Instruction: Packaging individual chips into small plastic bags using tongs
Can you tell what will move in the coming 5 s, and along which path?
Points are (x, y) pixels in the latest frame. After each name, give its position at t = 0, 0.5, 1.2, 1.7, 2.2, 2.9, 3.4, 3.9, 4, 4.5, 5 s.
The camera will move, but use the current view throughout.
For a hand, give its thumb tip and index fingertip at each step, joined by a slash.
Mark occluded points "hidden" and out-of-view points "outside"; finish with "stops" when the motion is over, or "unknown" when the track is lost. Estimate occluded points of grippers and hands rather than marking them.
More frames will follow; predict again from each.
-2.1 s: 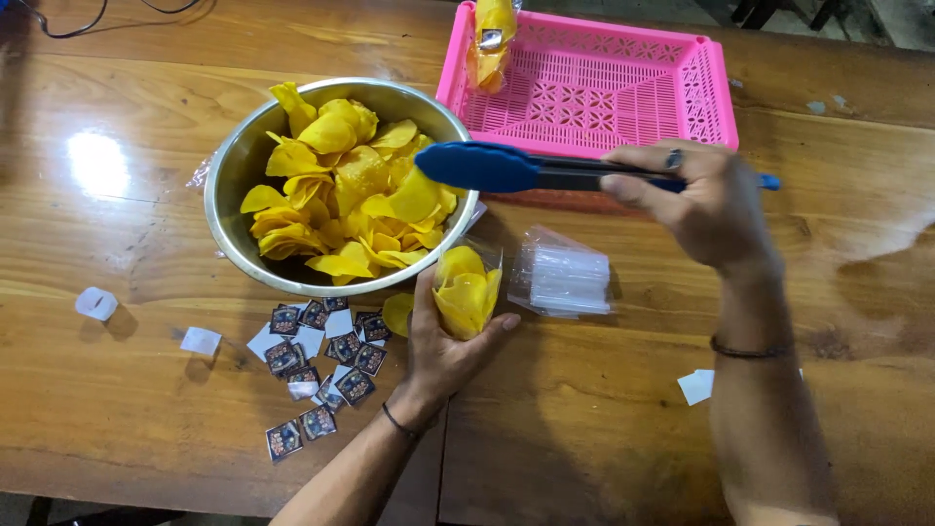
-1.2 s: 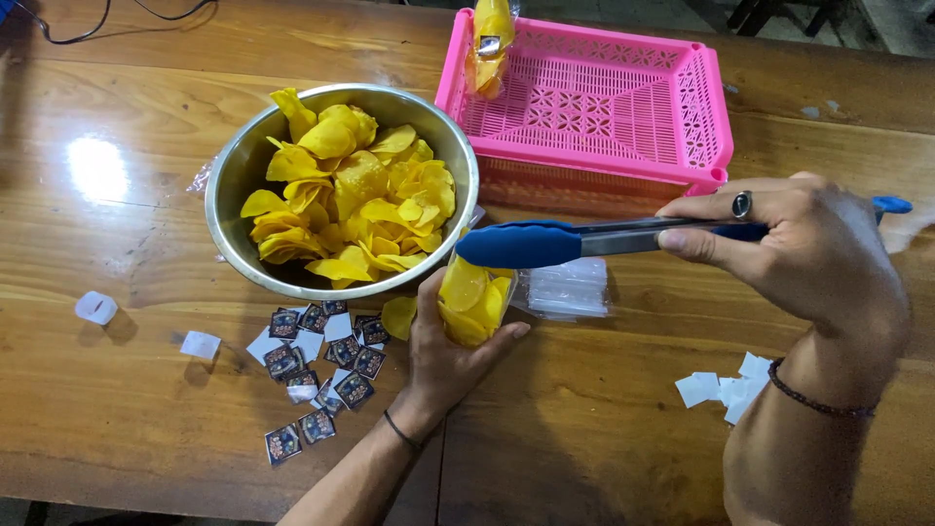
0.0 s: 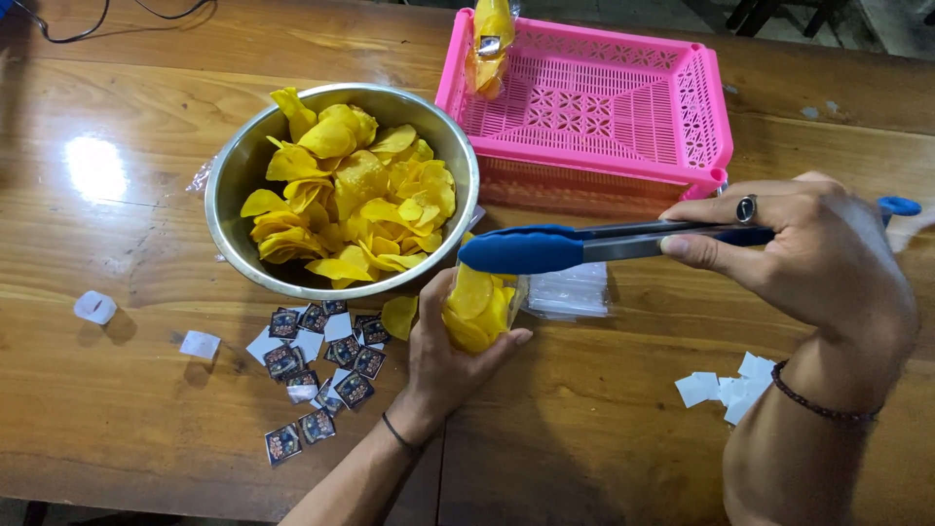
blue-tipped metal tongs: (660, 240) (662, 245) (662, 260) (662, 232) (488, 206) (557, 169) (523, 193) (612, 214) (656, 239) (705, 281) (711, 280)
small clear plastic bag of chips: (481, 307) (467, 299) (466, 304) (470, 305) (481, 315) (489, 301) (481, 301) (459, 293) (463, 295) (466, 295) (475, 299)
yellow chip: (470, 291) (455, 277) (451, 296) hidden hidden hidden hidden hidden hidden hidden hidden
left hand: (520, 339)/(460, 277) (502, 319)/(441, 266) (502, 325)/(441, 270) (511, 330)/(456, 282) (519, 338)/(466, 278) (539, 361)/(472, 263) (526, 332)/(471, 264) (510, 321)/(446, 271) stops
right hand: (671, 240)/(671, 214) (658, 244)/(667, 228) (667, 268)/(667, 237) (675, 254)/(667, 202) (508, 288)/(508, 279) (515, 284)/(533, 261) (512, 279)/(516, 266) (628, 233)/(619, 227) (659, 258)/(670, 230) (699, 291)/(720, 257) (708, 285)/(734, 260)

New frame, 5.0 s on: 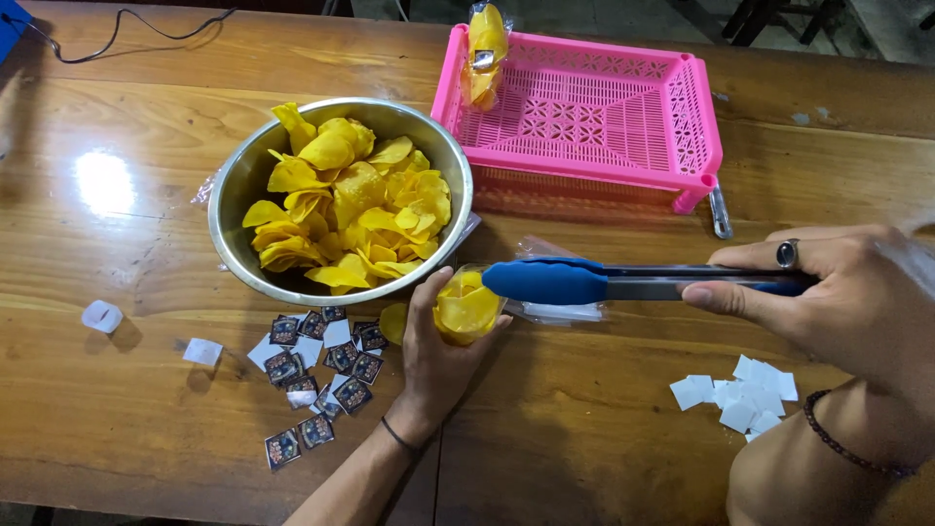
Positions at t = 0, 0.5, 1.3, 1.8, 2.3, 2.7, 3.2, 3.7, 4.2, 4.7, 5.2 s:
blue-tipped metal tongs: (694, 283) (677, 279) (649, 240) (519, 198) (527, 157) (541, 171) (561, 187) (596, 246) (610, 243) (626, 256) (667, 266)
small clear plastic bag of chips: (467, 305) (480, 317) (473, 312) (474, 312) (478, 315) (476, 314) (458, 306) stops
yellow chip: hidden hidden hidden hidden (421, 202) (410, 198) (406, 193) (437, 278) (438, 278) (447, 288) hidden
left hand: (505, 325)/(445, 276) (519, 340)/(467, 283) (514, 337)/(455, 282) (512, 333)/(457, 285) (515, 334)/(464, 287) (515, 334)/(462, 285) (504, 328)/(451, 285) (498, 327)/(445, 291) (498, 328)/(441, 289) (499, 324)/(441, 274) (503, 323)/(434, 275)
right hand: (691, 288)/(716, 264) (669, 292)/(695, 253) (640, 275)/(664, 198) (491, 232)/(521, 174) (469, 202)/(534, 159) (496, 201)/(528, 159) (546, 224)/(569, 167) (605, 276)/(604, 218) (625, 276)/(617, 206) (633, 280)/(637, 245) (649, 290)/(668, 245)

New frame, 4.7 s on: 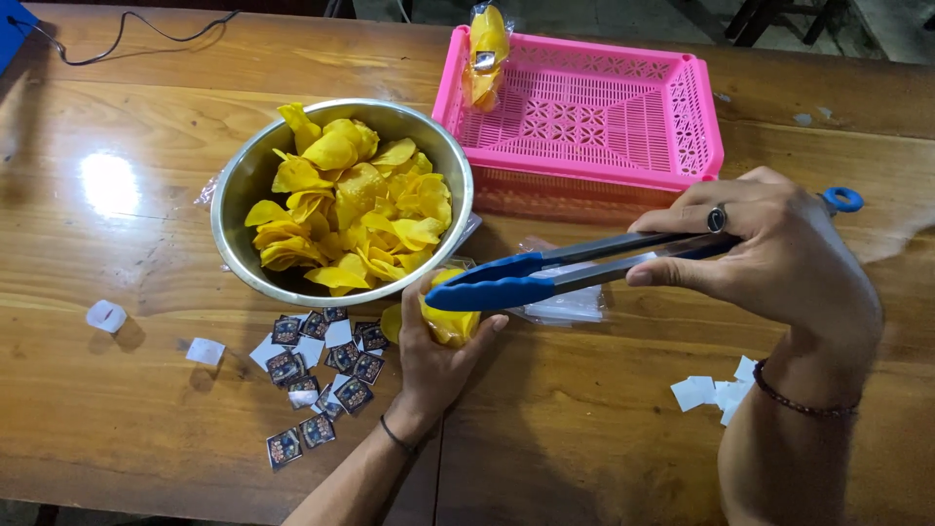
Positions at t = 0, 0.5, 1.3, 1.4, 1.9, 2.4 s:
blue-tipped metal tongs: (625, 257) (666, 267) (676, 240) (623, 217) (501, 215) (540, 167)
yellow chip: hidden hidden hidden hidden (368, 260) (378, 166)
right hand: (632, 281)/(636, 246) (648, 291)/(667, 246) (635, 288)/(685, 200) (590, 267)/(645, 173) (435, 251)/(505, 226) (492, 184)/(539, 153)

